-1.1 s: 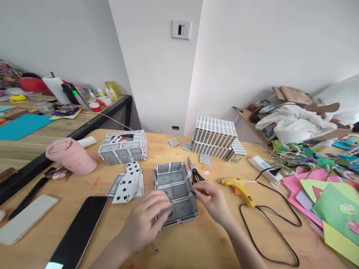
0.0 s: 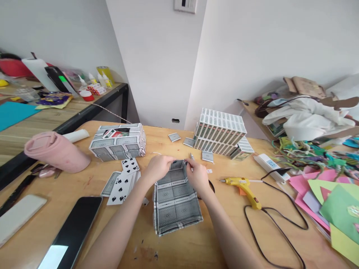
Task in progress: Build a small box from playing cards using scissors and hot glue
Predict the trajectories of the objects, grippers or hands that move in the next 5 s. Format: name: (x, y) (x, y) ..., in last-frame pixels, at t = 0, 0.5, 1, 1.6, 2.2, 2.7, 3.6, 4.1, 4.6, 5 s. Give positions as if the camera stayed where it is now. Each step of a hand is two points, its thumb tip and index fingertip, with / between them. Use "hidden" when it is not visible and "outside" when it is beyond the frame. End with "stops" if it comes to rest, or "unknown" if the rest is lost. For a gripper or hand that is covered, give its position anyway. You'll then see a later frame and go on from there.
open playing-card box: (176, 197) (177, 199) (178, 199) (177, 202) (178, 203) (174, 208) (154, 198) stops
left hand: (172, 161)/(178, 160) (172, 162)/(179, 161) (172, 164)/(178, 165) (175, 161)/(182, 162) (176, 162)/(183, 162) (178, 167)/(185, 169) (185, 191)/(190, 179) (187, 190)/(193, 181) (186, 187)/(193, 183) (190, 185)/(194, 188)
right hand: (188, 165)/(183, 161) (189, 165)/(183, 162) (189, 165)/(183, 163) (186, 168)/(183, 173) (186, 167)/(184, 173) (186, 171)/(185, 173) (189, 183)/(187, 182) (191, 184)/(185, 182) (191, 182)/(186, 185) (223, 184)/(217, 183)

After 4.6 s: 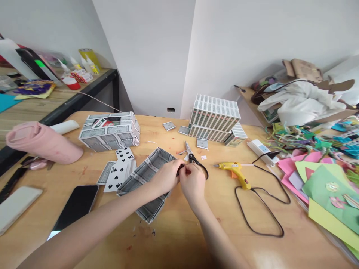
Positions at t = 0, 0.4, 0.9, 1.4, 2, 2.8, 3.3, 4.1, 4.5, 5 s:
open playing-card box: (147, 182) (149, 183) (155, 176) (153, 173) (149, 168) (168, 168) (176, 170) (177, 172) (175, 174) (173, 179)
left hand: (181, 173)/(187, 169) (184, 171)/(188, 174) (180, 187)/(182, 167) (177, 182)/(180, 181) (171, 178)/(178, 178) (173, 158)/(178, 147) (178, 183)/(177, 156) (179, 183)/(179, 160) (176, 180)/(181, 159) (170, 160)/(180, 160)
right hand: (185, 168)/(181, 171) (216, 169)/(211, 168) (205, 179)/(201, 178) (187, 177)/(186, 181) (244, 139)/(243, 144) (178, 185)/(180, 144) (176, 187)/(181, 150) (176, 191)/(181, 154) (174, 192)/(178, 155) (176, 197)/(179, 159)

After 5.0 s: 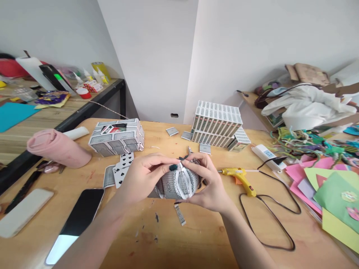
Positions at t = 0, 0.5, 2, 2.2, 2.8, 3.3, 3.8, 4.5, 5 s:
open playing-card box: (174, 183) (164, 188) stops
yellow hot glue gun: (238, 175) (238, 175) (237, 155) (226, 152) stops
left hand: (172, 165)/(181, 165) (180, 168)/(184, 167) (183, 168)/(187, 171) (184, 169)/(188, 170) stops
right hand: (177, 202)/(180, 164) (182, 209)/(189, 173) (234, 165)/(251, 179) (228, 161)/(242, 173) (229, 160)/(244, 174) (233, 163)/(245, 175) (233, 164)/(245, 177) (228, 162)/(249, 179) (230, 161)/(242, 173)

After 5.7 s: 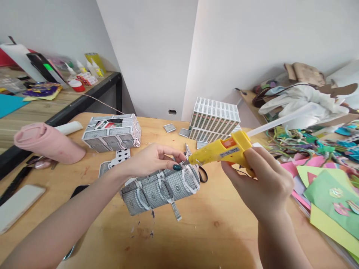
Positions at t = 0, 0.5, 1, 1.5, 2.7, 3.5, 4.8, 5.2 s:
yellow hot glue gun: (223, 150) (224, 151) (228, 152) (221, 150) (229, 154) (223, 146) (265, 151) (216, 157)
left hand: (179, 167)/(187, 166) (180, 168)/(187, 166) (179, 169)/(186, 166) (174, 171)/(180, 165) (173, 169)/(179, 165) (174, 170)/(180, 165) (173, 167)/(180, 164) (171, 166)/(177, 161)
right hand: (229, 156)/(242, 170) (232, 159)/(240, 168) (232, 160)/(244, 171) (227, 158)/(235, 166) (233, 162)/(248, 178) (229, 155)/(237, 167) (246, 163)/(263, 177) (208, 159)/(203, 159)

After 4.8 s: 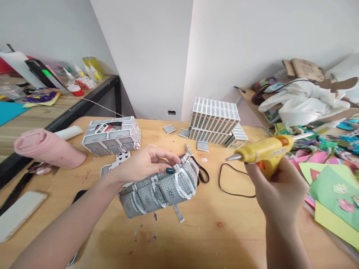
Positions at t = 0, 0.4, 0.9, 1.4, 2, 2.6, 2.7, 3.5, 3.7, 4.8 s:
open playing-card box: (160, 191) (160, 189) (176, 175) (184, 161) (183, 161) (185, 161) (185, 161) (184, 157) (183, 156) (171, 167)
yellow hot glue gun: (266, 150) (217, 157) (222, 154) (230, 148) (230, 148) (230, 148) (230, 148) (225, 147) (222, 144) (235, 161)
left hand: (174, 169)/(180, 166) (171, 168)/(177, 163) (181, 173)/(187, 166) (184, 184)/(188, 180) (180, 184)/(186, 180) (185, 184)/(189, 180) (186, 183)/(190, 180) (190, 177)/(194, 172) (190, 175)/(194, 170) (192, 192)/(195, 185)
right hand: (247, 162)/(265, 176) (209, 159)/(204, 159) (212, 159)/(207, 158) (221, 153)/(217, 153) (219, 153)/(217, 154) (219, 153)/(213, 150) (218, 153)/(213, 150) (215, 151)/(213, 151) (212, 149)/(210, 150) (225, 163)/(229, 170)

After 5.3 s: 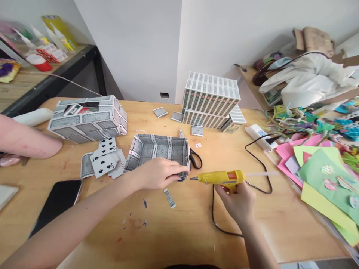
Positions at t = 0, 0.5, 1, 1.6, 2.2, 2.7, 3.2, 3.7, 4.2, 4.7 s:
yellow hot glue gun: (223, 179) (221, 177) (219, 176) (214, 172) (209, 168) (208, 167) (210, 169) (219, 170) (240, 178) (259, 177)
left hand: (180, 176)/(189, 172) (179, 177)/(189, 173) (178, 177)/(191, 175) (178, 179)/(191, 174) (179, 179)/(192, 173) (179, 180)/(192, 174) (179, 180)/(191, 174) (179, 180)/(191, 175) (179, 180)/(191, 174) (180, 184)/(189, 175)
right hand: (219, 183)/(227, 187) (219, 180)/(226, 183) (220, 175)/(225, 178) (217, 170)/(220, 167) (213, 167)/(214, 161) (214, 165)/(213, 159) (215, 168)/(214, 161) (223, 170)/(222, 163) (232, 183)/(246, 194) (241, 180)/(247, 182)

